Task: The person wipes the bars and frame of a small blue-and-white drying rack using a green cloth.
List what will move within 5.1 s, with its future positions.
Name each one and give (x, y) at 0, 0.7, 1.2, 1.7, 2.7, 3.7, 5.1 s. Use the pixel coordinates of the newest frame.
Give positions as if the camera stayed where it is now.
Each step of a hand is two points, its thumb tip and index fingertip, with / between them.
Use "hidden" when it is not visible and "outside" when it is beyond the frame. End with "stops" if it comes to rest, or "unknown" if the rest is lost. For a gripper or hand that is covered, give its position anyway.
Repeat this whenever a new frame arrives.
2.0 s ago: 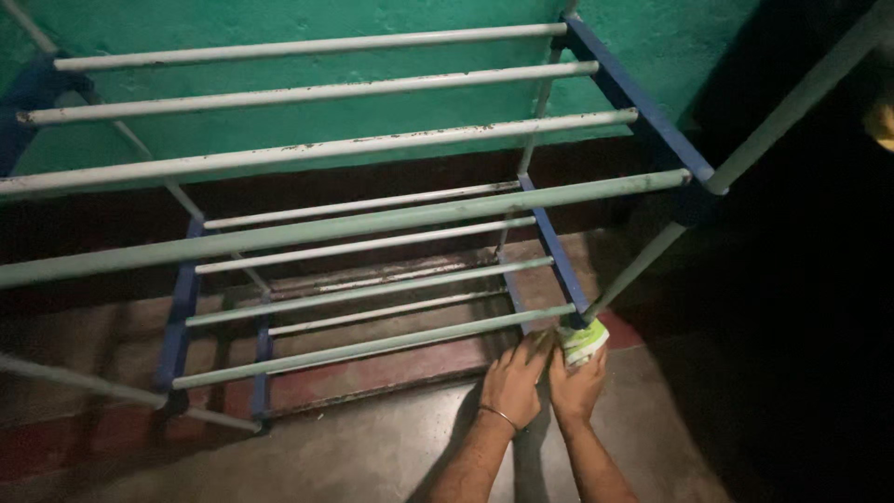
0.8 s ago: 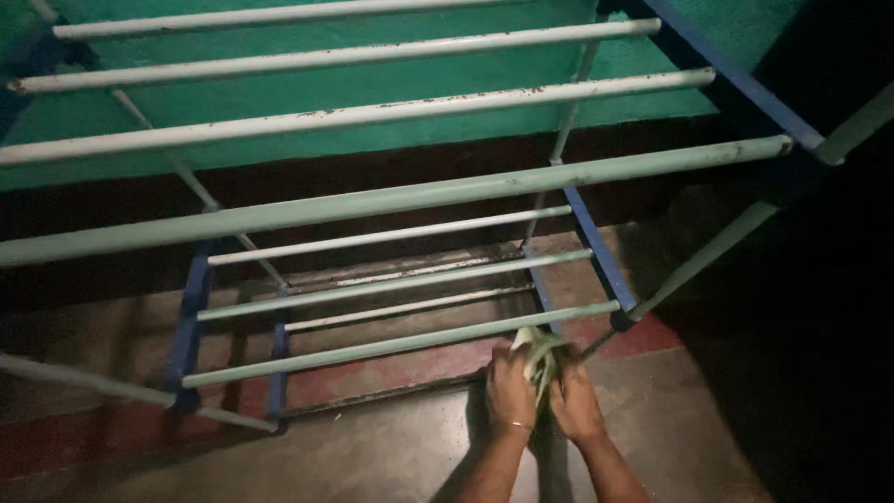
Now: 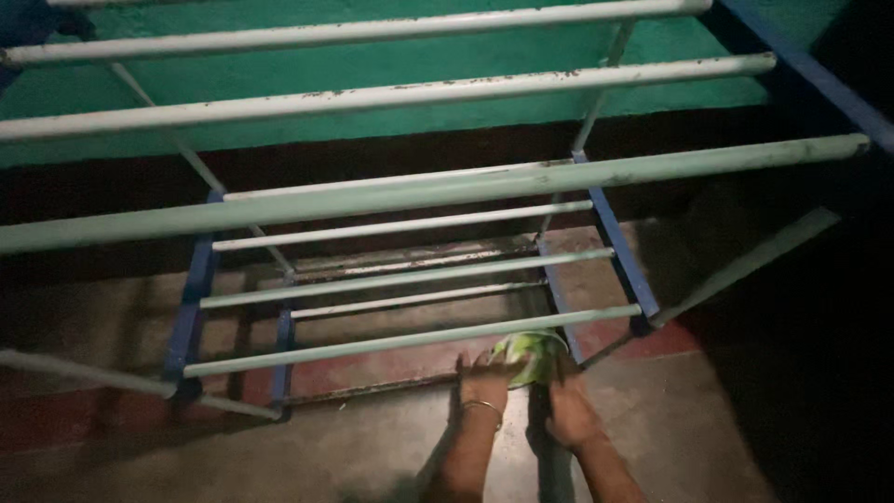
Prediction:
green and white cloth: (528, 356) (486, 354) (379, 372) (377, 332) (378, 346) (339, 334) hidden
left hand: (508, 373)/(524, 357) (496, 382)/(472, 357) (376, 397)/(362, 388) (401, 348)/(375, 347) (372, 369)/(377, 353) (355, 352)/(341, 342) (344, 322)/(339, 314)
right hand: (551, 418)/(555, 356) (499, 407)/(494, 364) (536, 405)/(526, 364) (528, 391)/(521, 375) (517, 398)/(521, 347) (445, 383)/(469, 338) (442, 392)/(469, 338)

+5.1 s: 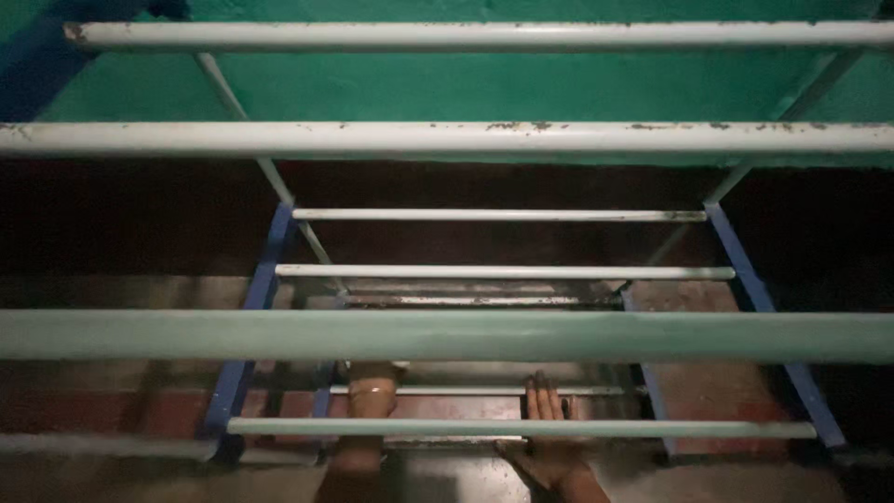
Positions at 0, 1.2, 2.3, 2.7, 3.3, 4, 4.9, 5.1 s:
green and white cloth: hidden (401, 300) (357, 415) (306, 489) (274, 456) outside (690, 476) (684, 478)
left hand: (394, 339)/(390, 329) (422, 304)/(414, 295) (370, 435)/(363, 417) (332, 488)/(307, 472) (299, 452)/(261, 449) (522, 467)/(536, 466) (533, 485)/(532, 469) (535, 480)/(533, 463)
right hand: (497, 442)/(534, 381) (497, 442)/(536, 382) (494, 447)/(536, 402) (459, 493)/(498, 435) outside/(303, 446) outside/(613, 477) (699, 471)/(739, 452) (697, 478)/(743, 451)

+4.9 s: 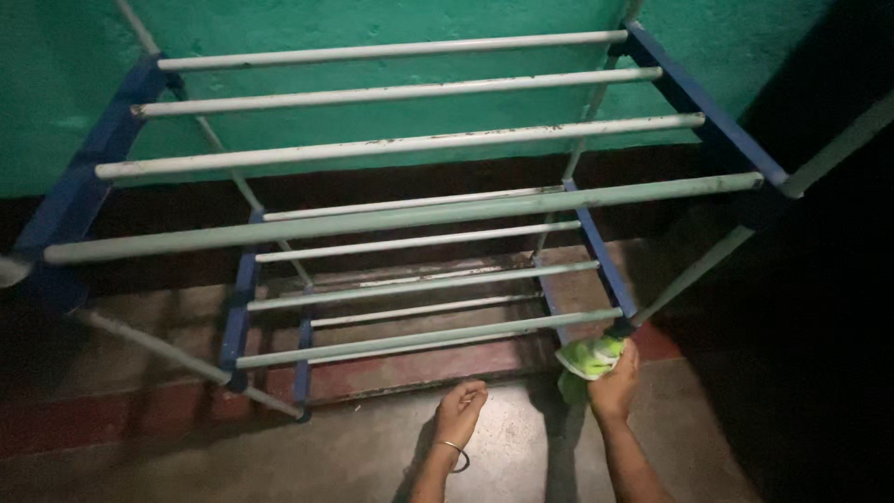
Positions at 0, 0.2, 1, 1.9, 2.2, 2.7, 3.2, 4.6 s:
green and white cloth: (588, 361) (587, 366) (615, 368) hidden hidden outside hidden hidden
left hand: (483, 392)/(483, 384) (484, 388)/(483, 380) (501, 344)/(487, 322) (542, 208)/(480, 173) outside outside unknown
right hand: (593, 356)/(615, 336) (595, 364)/(621, 338) (626, 343)/(650, 332) unknown

